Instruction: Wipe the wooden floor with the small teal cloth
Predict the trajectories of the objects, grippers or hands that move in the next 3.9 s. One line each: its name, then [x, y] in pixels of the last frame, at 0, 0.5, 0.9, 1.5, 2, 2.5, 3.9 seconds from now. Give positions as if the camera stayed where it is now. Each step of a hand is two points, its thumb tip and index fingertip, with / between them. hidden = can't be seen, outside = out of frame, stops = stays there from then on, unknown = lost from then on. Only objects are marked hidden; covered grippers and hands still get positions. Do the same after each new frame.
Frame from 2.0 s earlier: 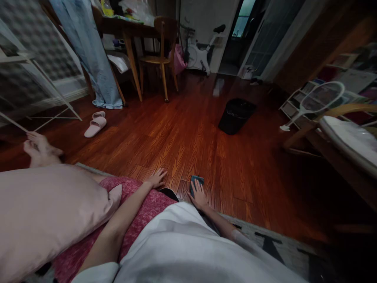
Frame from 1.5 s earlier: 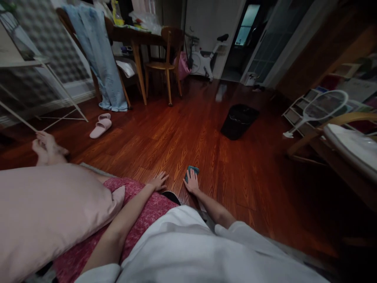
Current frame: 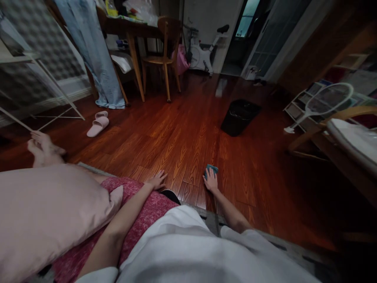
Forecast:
small teal cloth: [211, 171] [207, 181] [199, 176] [194, 170] [205, 179] [191, 182] [202, 174]
right hand: [203, 175]/[205, 169] [196, 185]/[201, 177] [190, 183]/[194, 174] [184, 174]/[189, 166] [198, 187]/[199, 178] [184, 191]/[185, 180] [192, 178]/[197, 170]

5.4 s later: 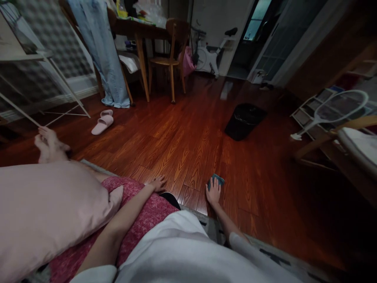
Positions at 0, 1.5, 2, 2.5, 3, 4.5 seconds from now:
small teal cloth: [216, 182] [213, 189] [195, 178] [215, 181] [181, 168] [144, 164]
left hand: [165, 190]/[167, 180] [165, 190]/[166, 180] [165, 190]/[166, 180] [165, 190]/[166, 180] [166, 188]/[167, 179] [158, 169]/[151, 162]
right hand: [207, 185]/[212, 178] [206, 196]/[206, 186] [187, 184]/[189, 175] [207, 183]/[210, 176] [172, 174]/[176, 166] [202, 181]/[201, 171]

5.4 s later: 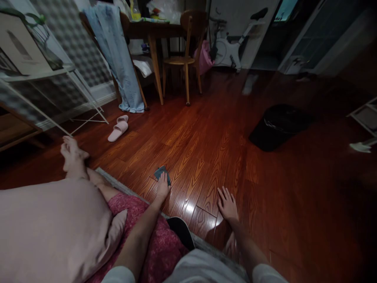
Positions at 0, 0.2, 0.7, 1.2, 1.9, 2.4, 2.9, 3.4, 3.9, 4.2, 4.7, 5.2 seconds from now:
small teal cloth: [162, 175] [168, 177] [168, 175] [190, 189] [182, 186] [159, 174] [190, 188] [156, 181] [178, 178] [148, 180] [188, 186] [167, 181]
left hand: [167, 186]/[165, 172] [171, 192]/[175, 177] [169, 187]/[174, 176] [186, 204]/[195, 196] [179, 201]/[189, 191] [163, 186]/[166, 175] [186, 204]/[196, 193] [162, 189]/[164, 180] [174, 192]/[183, 182] [155, 188]/[154, 179] [185, 201]/[193, 192] [168, 196]/[174, 185]

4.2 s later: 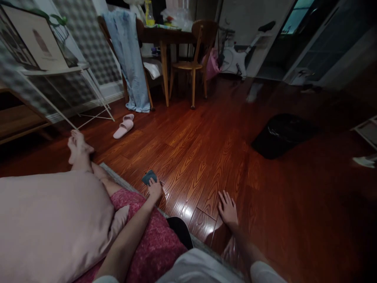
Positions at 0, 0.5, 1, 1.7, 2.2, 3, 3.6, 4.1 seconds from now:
small teal cloth: [150, 178] [189, 187] [168, 181] [154, 180] [187, 187] [188, 188] [171, 183] [162, 177]
left hand: [156, 186]/[156, 178] [185, 202]/[194, 194] [169, 196]/[175, 186] [160, 189]/[161, 179] [182, 202]/[191, 194] [182, 203]/[191, 195] [171, 196]/[177, 186] [164, 188]/[168, 178]

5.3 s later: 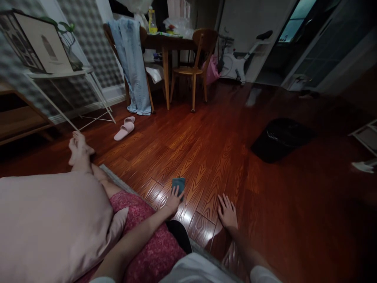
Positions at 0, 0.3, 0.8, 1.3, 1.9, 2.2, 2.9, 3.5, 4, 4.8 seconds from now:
small teal cloth: [178, 186] [185, 186] [171, 188] [168, 178] [185, 194] [176, 182] [179, 190] [163, 187] [171, 180] [181, 188]
left hand: [179, 201]/[184, 191] [182, 201]/[189, 191] [175, 202]/[179, 192] [168, 191]/[173, 182] [182, 213]/[190, 202] [173, 196]/[180, 186] [180, 205]/[186, 195] [172, 201]/[170, 190] [176, 194]/[176, 183] [182, 206]/[186, 192]

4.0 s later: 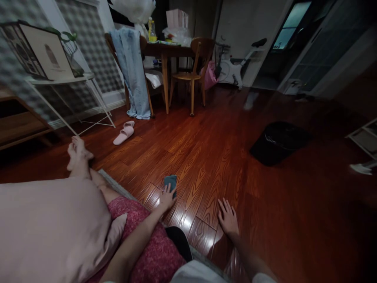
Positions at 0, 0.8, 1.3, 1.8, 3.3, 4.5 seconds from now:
small teal cloth: [170, 184] [180, 192] [152, 190] [184, 192] [213, 173] [160, 178]
left hand: [175, 199]/[175, 188] [182, 212]/[185, 197] [166, 200]/[160, 190] [187, 211]/[189, 197] [215, 189]/[216, 178] [170, 188]/[166, 180]

